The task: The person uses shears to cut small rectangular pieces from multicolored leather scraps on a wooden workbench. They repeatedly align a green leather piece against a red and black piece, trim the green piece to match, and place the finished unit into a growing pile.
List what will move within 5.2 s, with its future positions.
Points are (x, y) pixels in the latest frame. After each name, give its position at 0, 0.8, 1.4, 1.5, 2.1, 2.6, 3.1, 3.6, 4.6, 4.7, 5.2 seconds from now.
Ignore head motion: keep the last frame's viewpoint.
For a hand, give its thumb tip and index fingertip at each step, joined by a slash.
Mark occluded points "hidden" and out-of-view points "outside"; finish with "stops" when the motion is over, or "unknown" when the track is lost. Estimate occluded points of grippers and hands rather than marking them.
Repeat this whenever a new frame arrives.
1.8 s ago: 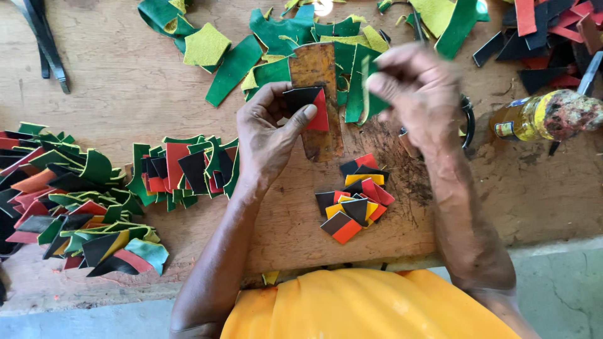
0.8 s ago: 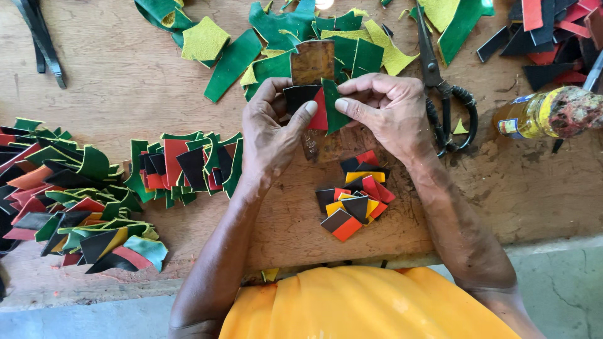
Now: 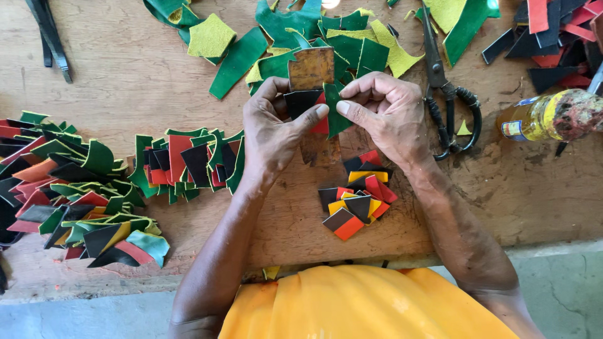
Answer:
brown rectangular template plate: (316, 105) (316, 104) (304, 95) (306, 94) (322, 105) (322, 107) (317, 102) (323, 101) stops
small green leather piece: (335, 108) (336, 107) (326, 105) (327, 104) (345, 111) (343, 109) (339, 104) (345, 97) (342, 100) stops
left hand: (324, 108)/(307, 88) (327, 107)/(314, 87) (317, 101)/(303, 83) (318, 101)/(304, 83) (332, 109)/(321, 86) (332, 111)/(321, 87) (329, 105)/(317, 86) (322, 106)/(314, 79) (323, 108)/(318, 86) stops
right hand: (341, 106)/(345, 97) (341, 107)/(346, 94) (346, 113)/(339, 103) (343, 113)/(343, 100) (348, 106)/(355, 72) (346, 103)/(354, 66) (342, 106)/(344, 83) (346, 100)/(346, 73) stops

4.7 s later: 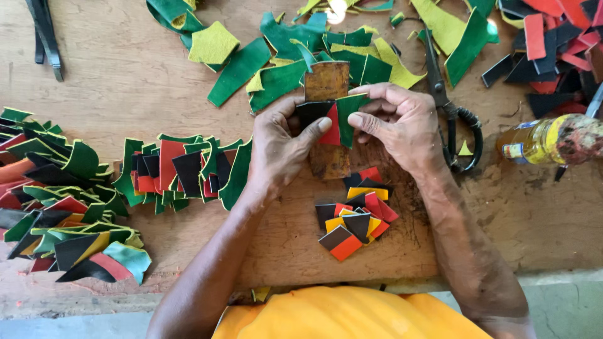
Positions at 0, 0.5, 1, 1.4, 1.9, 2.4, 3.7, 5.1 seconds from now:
brown rectangular template plate: (328, 120) (327, 119) (326, 116) (326, 119) (325, 119) (327, 118) (327, 105) (327, 105)
black and red leather piece: (320, 120) (319, 118) (317, 119) (318, 120) (317, 119) (319, 118) (241, 165) (242, 169)
small green leather piece: (349, 116) (348, 116) (347, 116) (348, 120) (347, 119) (348, 117) (253, 175) (259, 165)
left hand: (330, 122)/(326, 101) (327, 118)/(324, 100) (327, 118)/(320, 98) (330, 118)/(317, 95) (329, 118)/(314, 93) (329, 115)/(301, 105) (231, 163)/(227, 151) (378, 233)/(390, 203)
right hand: (352, 115)/(353, 91) (352, 119)/(351, 89) (348, 122)/(355, 79) (347, 122)/(355, 76) (347, 122)/(355, 76) (349, 121)/(356, 78) (257, 171)/(244, 157) (374, 173)/(364, 161)

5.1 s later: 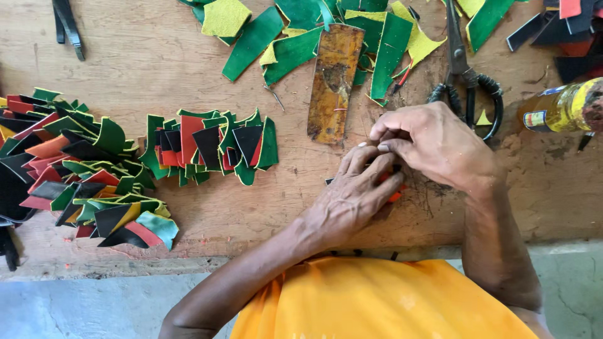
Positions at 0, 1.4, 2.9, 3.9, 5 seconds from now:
brown rectangular template plate: (334, 85) (334, 85) (363, 90) (330, 71) (293, 62)
black and red leather piece: hidden (380, 88) (356, 92) (321, 75) (283, 66)
left hand: (389, 207)/(401, 176) (339, 91)/(318, 56) (347, 91)/(355, 75) (322, 75)/(318, 59) (288, 67)/(278, 45)
right hand: (386, 145)/(376, 133) (400, 81)/(396, 71) (371, 97)/(386, 77) (385, 78)/(429, 16) (363, 67)/(376, 41)

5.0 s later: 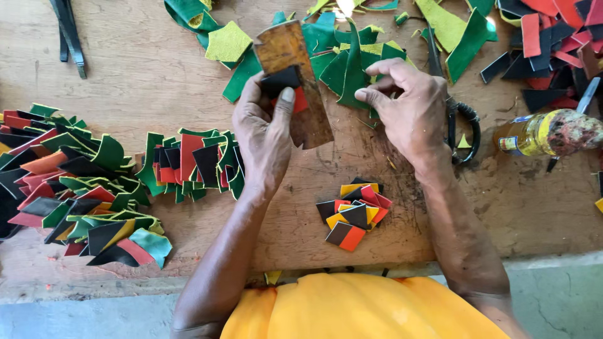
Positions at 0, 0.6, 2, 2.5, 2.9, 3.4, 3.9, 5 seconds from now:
brown rectangular template plate: (295, 86) (246, 64) (353, 127) (342, 114) (327, 106) (332, 114) stops
black and red leather piece: (285, 89) (238, 73) (340, 130) (330, 114) (318, 106) (324, 112) stops
long green leather strip: (318, 64) (318, 64) (317, 57) (369, 31) (370, 50) (360, 61) (352, 65) (351, 69)
left hand: (290, 89)/(281, 69) (242, 73)/(228, 55) (342, 131)/(341, 109) (335, 114)/(331, 95) (322, 108)/(320, 90) (328, 114)/(327, 96) (330, 115)/(329, 96) (333, 116)/(332, 100)
right hand: (358, 93)/(371, 70) (365, 94)/(377, 50) (360, 63)/(361, 48) (394, 62)/(388, 43) (384, 99)/(383, 76) (374, 110)/(375, 84) (369, 114)/(369, 88) (364, 119)/(365, 93)

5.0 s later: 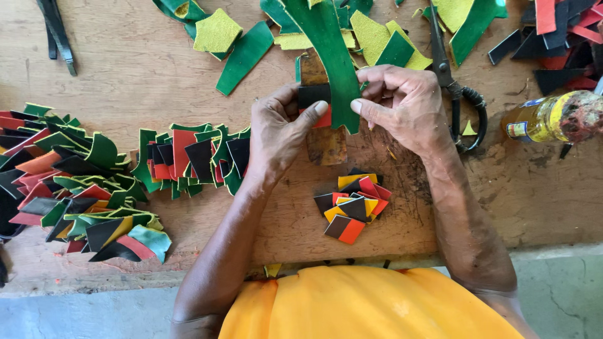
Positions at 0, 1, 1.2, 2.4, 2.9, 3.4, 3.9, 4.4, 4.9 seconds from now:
brown rectangular template plate: (320, 107) (350, 128) (359, 121) (297, 108) (298, 111) (301, 119) (301, 117) (306, 118) (308, 116)
black and red leather piece: (315, 105) (348, 122) (360, 113) (300, 92) (301, 95) (307, 103) (305, 100) (311, 104) (313, 100)
long green leather strip: (332, 55) (388, 78) (400, 75) (358, 69) (356, 68) (363, 77) (360, 75) (366, 79) (366, 75)
black-handled metal shears: (446, 83) (455, 86) (454, 89) (427, 181) (423, 181) (418, 182) (422, 179) (411, 169) (414, 174)
left hand: (323, 105)/(322, 88) (367, 130)/(365, 107) (380, 121)/(374, 107) (314, 114)/(315, 91) (313, 116)/(315, 93) (319, 125)/(321, 103) (317, 121)/(317, 102) (322, 118)/(329, 87) (324, 118)/(335, 55)
right hand: (357, 106)/(357, 79) (425, 130)/(451, 105) (433, 131)/(464, 107) (421, 204)/(435, 189) (418, 203)/(440, 189) (411, 203)/(432, 191) (415, 200)/(436, 188) (414, 194)/(431, 175) (416, 199)/(432, 178)

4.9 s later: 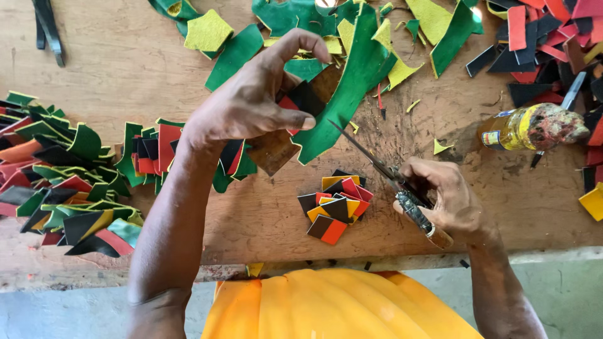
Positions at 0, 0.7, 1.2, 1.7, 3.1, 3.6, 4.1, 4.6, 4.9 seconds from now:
brown rectangular template plate: (295, 121) (286, 129) (288, 128) (287, 126) (287, 128) (286, 128) (286, 128) (288, 127) (306, 59)
black and red leather piece: (301, 105) (295, 99) (301, 104) (300, 103) (300, 104) (299, 105) (299, 105) (301, 105) (304, 91)
black-handled metal shears: (394, 181) (408, 181) (399, 180) stops
left hand: (310, 123)/(323, 64) (311, 122)/(325, 96) (315, 130)/(334, 99) (313, 130)/(333, 97) (314, 129)/(331, 97) (311, 130)/(329, 98) (311, 131)/(328, 100) (311, 130)/(328, 99) (308, 127)/(324, 65)

